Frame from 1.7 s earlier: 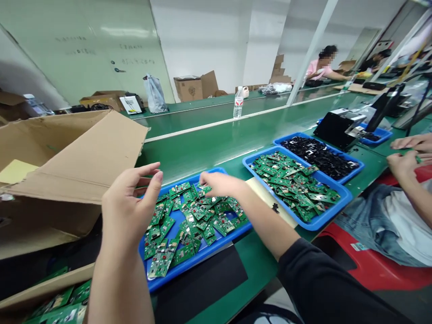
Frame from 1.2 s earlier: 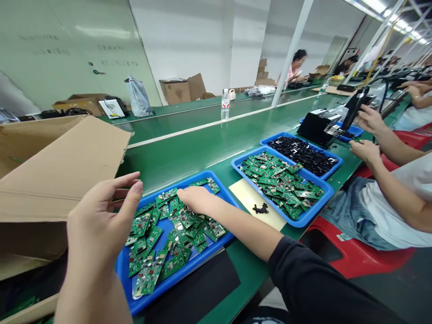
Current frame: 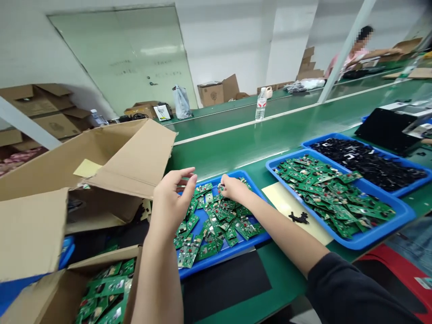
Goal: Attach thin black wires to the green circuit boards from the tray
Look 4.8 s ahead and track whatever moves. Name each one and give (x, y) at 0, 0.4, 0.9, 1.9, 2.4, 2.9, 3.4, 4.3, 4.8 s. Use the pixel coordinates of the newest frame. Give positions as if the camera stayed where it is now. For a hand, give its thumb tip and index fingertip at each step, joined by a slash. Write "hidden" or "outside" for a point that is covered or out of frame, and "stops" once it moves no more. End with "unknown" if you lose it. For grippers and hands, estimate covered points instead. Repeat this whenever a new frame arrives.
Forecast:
green circuit board: (221, 189) (216, 180) (207, 176) (204, 185) (193, 187) (194, 189) (195, 192) (186, 189) (188, 188)
thin black strip: hidden (230, 172) (235, 162) (226, 174) (214, 189) (217, 195) (215, 197) (207, 193) (213, 184)
left hand: (195, 177)/(195, 170) (201, 181)/(199, 172) (198, 184)/(195, 183) (213, 186)/(217, 189) (213, 185)/(207, 180) (215, 186)/(210, 181) (216, 188)/(214, 182) (206, 184)/(201, 177) (209, 181)/(203, 179)
right hand: (218, 190)/(220, 185) (225, 180)/(228, 174) (225, 171)/(234, 160) (218, 184)/(221, 171) (217, 188)/(212, 181) (220, 188)/(212, 186) (225, 180)/(214, 186) (222, 177)/(216, 179) (219, 190)/(223, 201)

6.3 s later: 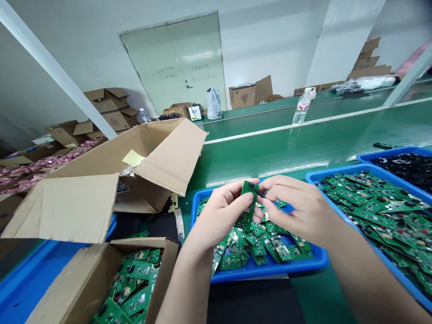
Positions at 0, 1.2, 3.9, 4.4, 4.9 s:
green circuit board: (248, 204) (251, 206) hidden hidden (230, 197)
thin black strip: (262, 193) (260, 192) hidden hidden (250, 179)
left hand: (260, 196)/(270, 182) (257, 188)/(271, 191) unknown

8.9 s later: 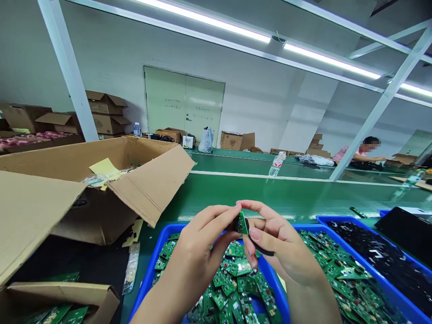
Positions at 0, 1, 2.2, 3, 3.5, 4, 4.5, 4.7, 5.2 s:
green circuit board: (240, 224) (234, 226) (235, 220) (244, 234) (240, 250) (241, 252) (249, 237) (250, 236) (244, 239)
thin black strip: (260, 247) (243, 227) (241, 220) (249, 219) (259, 218) (260, 214) (259, 219) (261, 216) (260, 212)
left hand: (230, 229)/(243, 211) (236, 235)/(241, 216) (238, 235)/(244, 208) (247, 244)/(262, 233) (244, 248)/(261, 256) (243, 245)/(261, 259) (247, 249)/(261, 228) (246, 249)/(262, 229) (248, 241)/(256, 223)
right hand: (248, 228)/(238, 208) (239, 230)/(234, 219) (242, 227)/(242, 236) (255, 219)/(250, 222) (263, 221)/(255, 225) (270, 219)/(267, 219) (260, 219)/(262, 232) (262, 217)/(263, 231) (261, 212)/(259, 223)

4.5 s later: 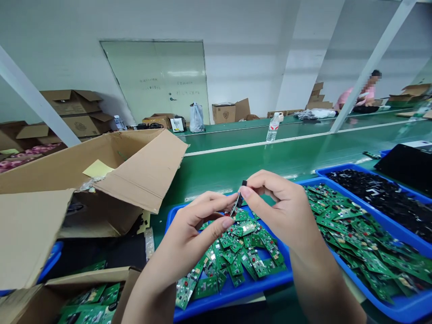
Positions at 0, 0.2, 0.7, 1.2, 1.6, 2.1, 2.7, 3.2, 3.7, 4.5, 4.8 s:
green circuit board: (234, 209) (234, 207) (229, 212) (228, 210) (228, 210) (230, 209) (227, 198) (220, 194) (230, 199) (231, 196) (230, 200)
thin black strip: (242, 189) (244, 186) (243, 183) (243, 180) (244, 178) (244, 181) (239, 193) (234, 195) (240, 204) (235, 193) (232, 184)
left hand: (233, 220)/(245, 197) (233, 220)/(246, 199) (233, 213)/(241, 194) (232, 211)/(241, 191) (228, 208)/(236, 194) (232, 210)/(239, 192) (230, 209)/(234, 188) (222, 203)/(225, 183) (223, 205)/(231, 190) (228, 206)/(238, 190) (233, 202)/(236, 185)
right hand: (244, 189)/(246, 201) (245, 187)/(248, 199) (243, 182)/(244, 193) (242, 181)/(241, 190) (244, 180)/(242, 188) (244, 182)/(243, 188) (242, 193)/(239, 201) (256, 193)/(251, 185) (241, 205)/(245, 212) (237, 197)/(240, 207) (233, 187)/(247, 201)

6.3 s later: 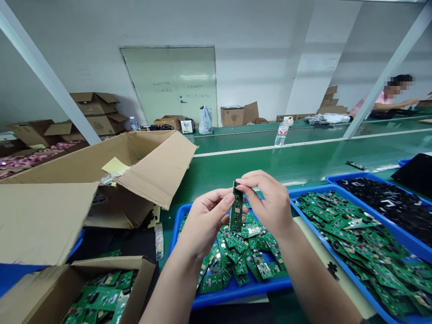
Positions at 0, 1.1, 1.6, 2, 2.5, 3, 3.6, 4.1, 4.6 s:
green circuit board: (236, 206) (327, 212) hidden hidden hidden hidden hidden hidden hidden
right hand: (242, 184)/(236, 189) (336, 201)/(330, 202) unknown

